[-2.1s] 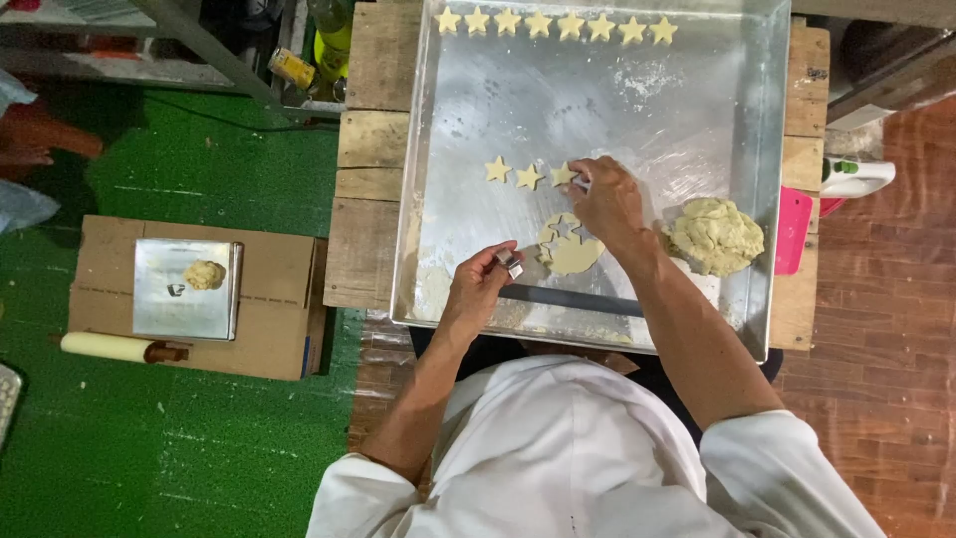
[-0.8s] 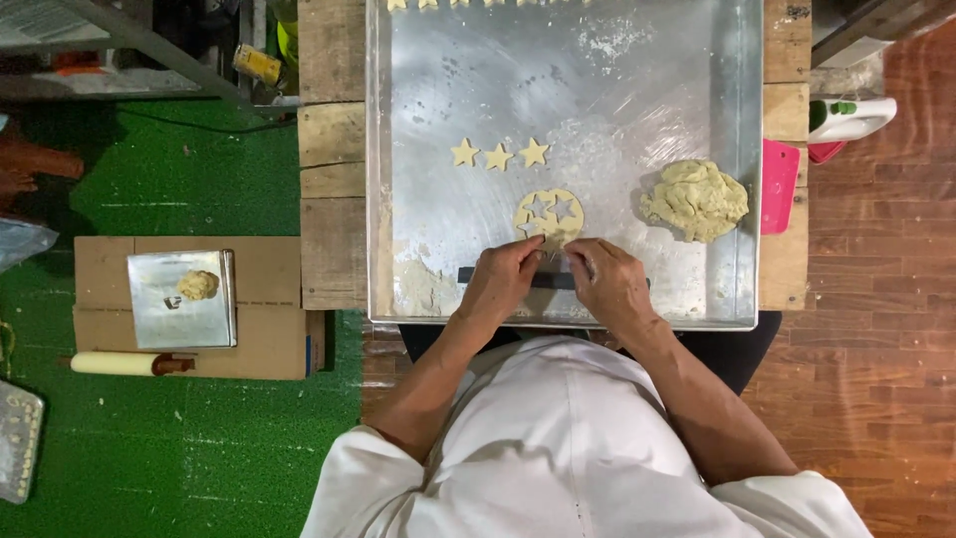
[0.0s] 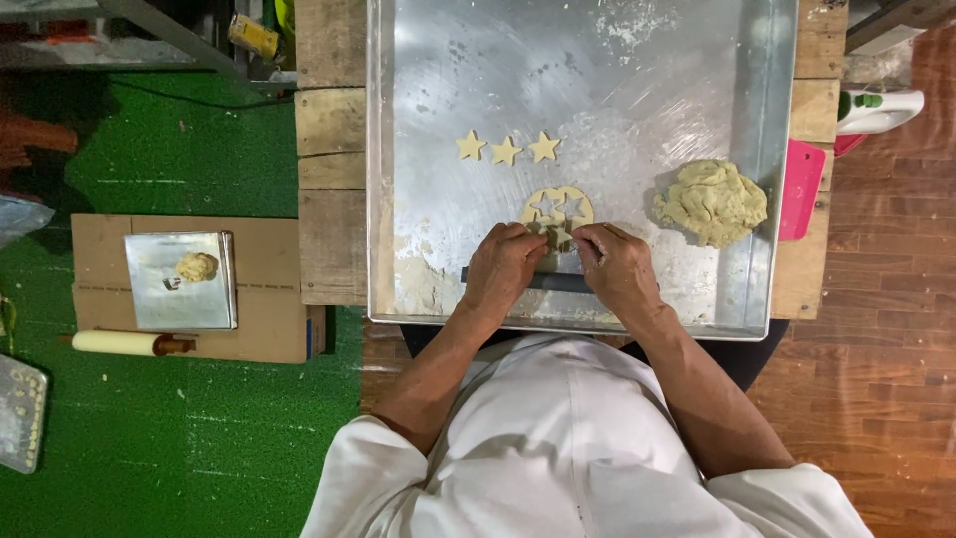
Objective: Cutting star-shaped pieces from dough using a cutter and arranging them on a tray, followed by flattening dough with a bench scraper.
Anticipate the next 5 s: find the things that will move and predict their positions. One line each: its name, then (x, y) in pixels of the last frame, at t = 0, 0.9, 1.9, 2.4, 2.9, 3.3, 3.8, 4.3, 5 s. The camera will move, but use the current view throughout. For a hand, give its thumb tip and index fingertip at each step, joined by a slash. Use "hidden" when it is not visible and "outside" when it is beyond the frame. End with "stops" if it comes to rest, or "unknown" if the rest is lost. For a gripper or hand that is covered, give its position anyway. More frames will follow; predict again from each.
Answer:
dark gray rolling rod: (556, 281) (556, 281) (559, 243) (560, 235) (562, 221) (555, 242) (559, 222) (555, 248) (550, 287)
left hand: (545, 249)/(547, 245) (549, 248)/(545, 242) (515, 247)/(516, 229) (521, 239)/(507, 233) (523, 211)/(500, 221) (516, 249)/(506, 230) (524, 208)/(501, 216) (520, 257)/(512, 233) (532, 262)/(525, 251)
right hand: (582, 240)/(575, 236) (585, 239)/(575, 234) (607, 253)/(604, 244) (611, 240)/(600, 227) (619, 221)/(602, 222) (605, 250)/(605, 246) (619, 223)/(601, 220) (602, 261)/(601, 248) (560, 259)/(566, 243)

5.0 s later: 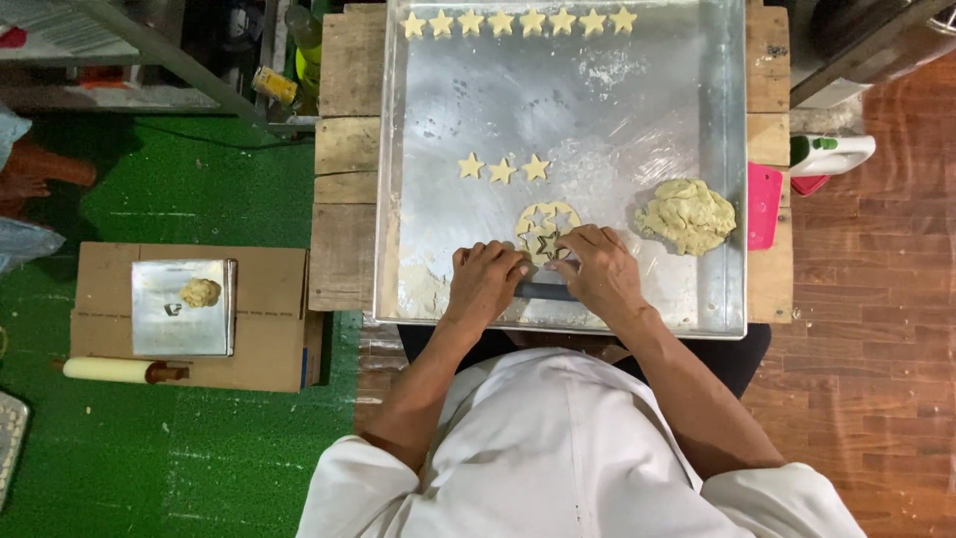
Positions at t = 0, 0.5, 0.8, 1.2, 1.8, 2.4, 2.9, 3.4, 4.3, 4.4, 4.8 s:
metal star cutter: (548, 245) (555, 236) (557, 240) (563, 243) (554, 258) (548, 258) (557, 258) (556, 246) (508, 227) stops
left hand: (528, 269)/(522, 260) (530, 267)/(522, 260) (541, 255)/(525, 258) (525, 248)/(522, 240) (554, 268)/(554, 249) (541, 261)/(554, 239) (551, 252)/(560, 232) (552, 244)/(556, 228) (501, 221)/(510, 205) (493, 236)/(501, 210) (462, 197)/(467, 177)
right hand: (555, 264)/(559, 247) (559, 251)/(562, 246) (560, 257)/(571, 248) (568, 260)/(580, 242) (557, 282)/(569, 251) (562, 263)/(561, 257) (561, 260)/(560, 245) (558, 253)/(559, 238) (602, 204)/(595, 191) (604, 207)/(597, 192) (591, 201)/(586, 181)

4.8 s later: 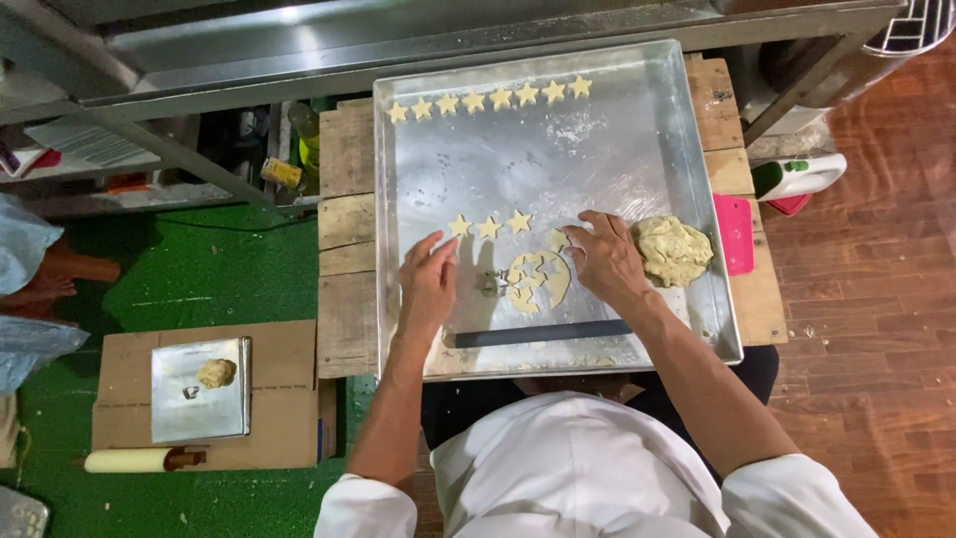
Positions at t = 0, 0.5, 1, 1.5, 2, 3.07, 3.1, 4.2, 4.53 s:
dough star: (518, 221) (518, 221) (518, 221) (518, 221) (518, 221) (518, 221) (518, 221) (628, 90) (630, 85)
dough star: (559, 239) (574, 212) (602, 115) (604, 83) stops
left hand: (452, 258)/(454, 240) (441, 197)/(442, 186) (439, 186)/(436, 175) stops
right hand: (573, 248)/(566, 231) (578, 223)/(580, 208) (610, 124)/(610, 109) (610, 99)/(611, 78) (612, 95)/(612, 74) (533, 240)/(527, 212) (530, 242)/(523, 214) (638, 106)/(636, 98) (641, 103)/(638, 90)

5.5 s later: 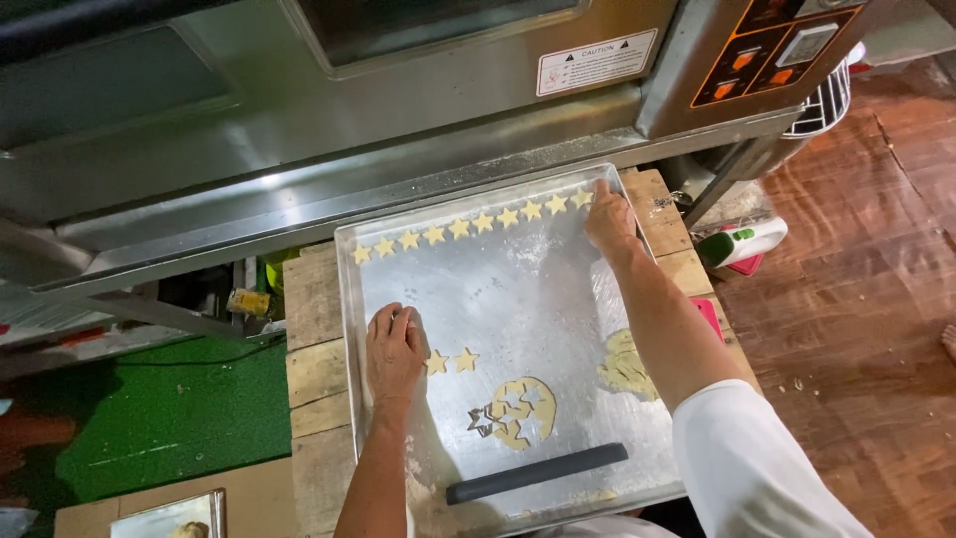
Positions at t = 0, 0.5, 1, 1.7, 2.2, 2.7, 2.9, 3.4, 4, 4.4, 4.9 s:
dough star: (465, 360) (465, 360) (465, 360) (480, 347) (584, 256) (585, 255) (587, 246) (576, 224) stops
right hand: (595, 214)/(595, 199) (590, 258)/(590, 238) (489, 377)/(487, 350) (490, 356)/(486, 342) (596, 262)/(598, 245) (589, 268)/(601, 258) (587, 257)/(598, 250) (580, 237)/(591, 231) (578, 236)/(588, 228) (573, 269)/(586, 250) (496, 367)/(490, 348)

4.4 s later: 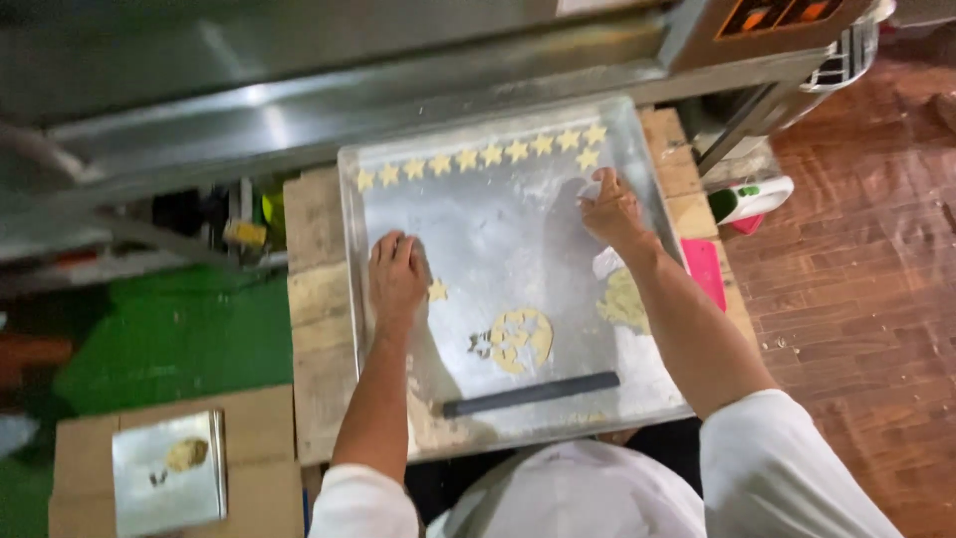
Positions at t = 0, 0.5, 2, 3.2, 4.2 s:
dough star: (438, 290) (438, 290) (601, 191) (602, 185) (616, 164)
right hand: (579, 206)/(593, 187) (495, 299)/(490, 280) (593, 226)/(599, 214) (606, 225)/(603, 205) (617, 200)/(614, 202)

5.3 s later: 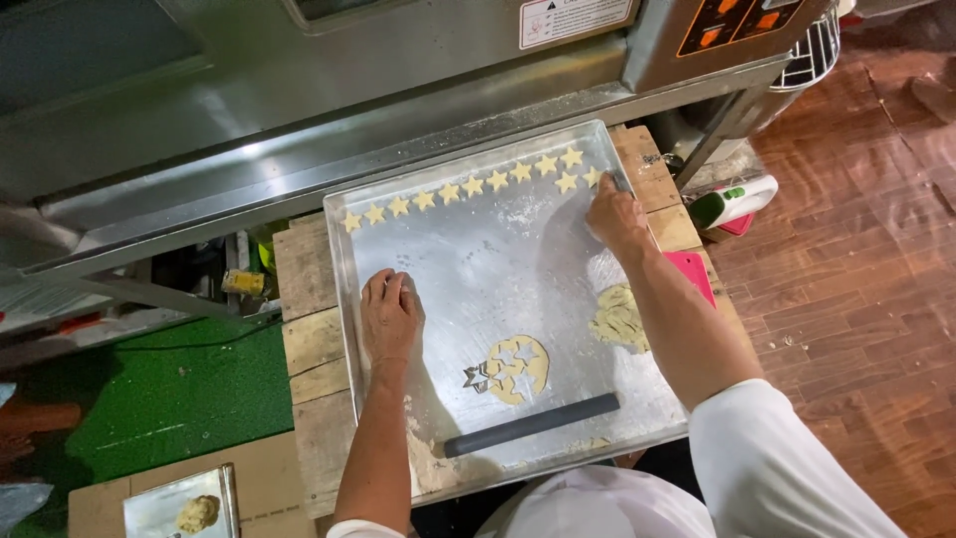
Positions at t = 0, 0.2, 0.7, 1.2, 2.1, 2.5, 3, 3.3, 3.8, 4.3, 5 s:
left hand: (403, 289)/(403, 278) (404, 289)/(403, 278) (404, 289)/(404, 277) (405, 289)/(404, 279) (405, 289)/(404, 278) (404, 289)/(404, 279) (405, 289)/(404, 279) (405, 289)/(404, 279) (405, 289)/(405, 278) (405, 289)/(404, 280) (433, 319)/(435, 308)
right hand: (596, 204)/(600, 182) (594, 210)/(597, 187) (592, 208)/(599, 191) (600, 211)/(596, 198) (599, 215)/(595, 199) (589, 219)/(584, 195) (571, 218)/(558, 199) (573, 220)/(558, 200) (575, 222)/(558, 199) (579, 243)/(557, 219) (573, 353)/(560, 340)

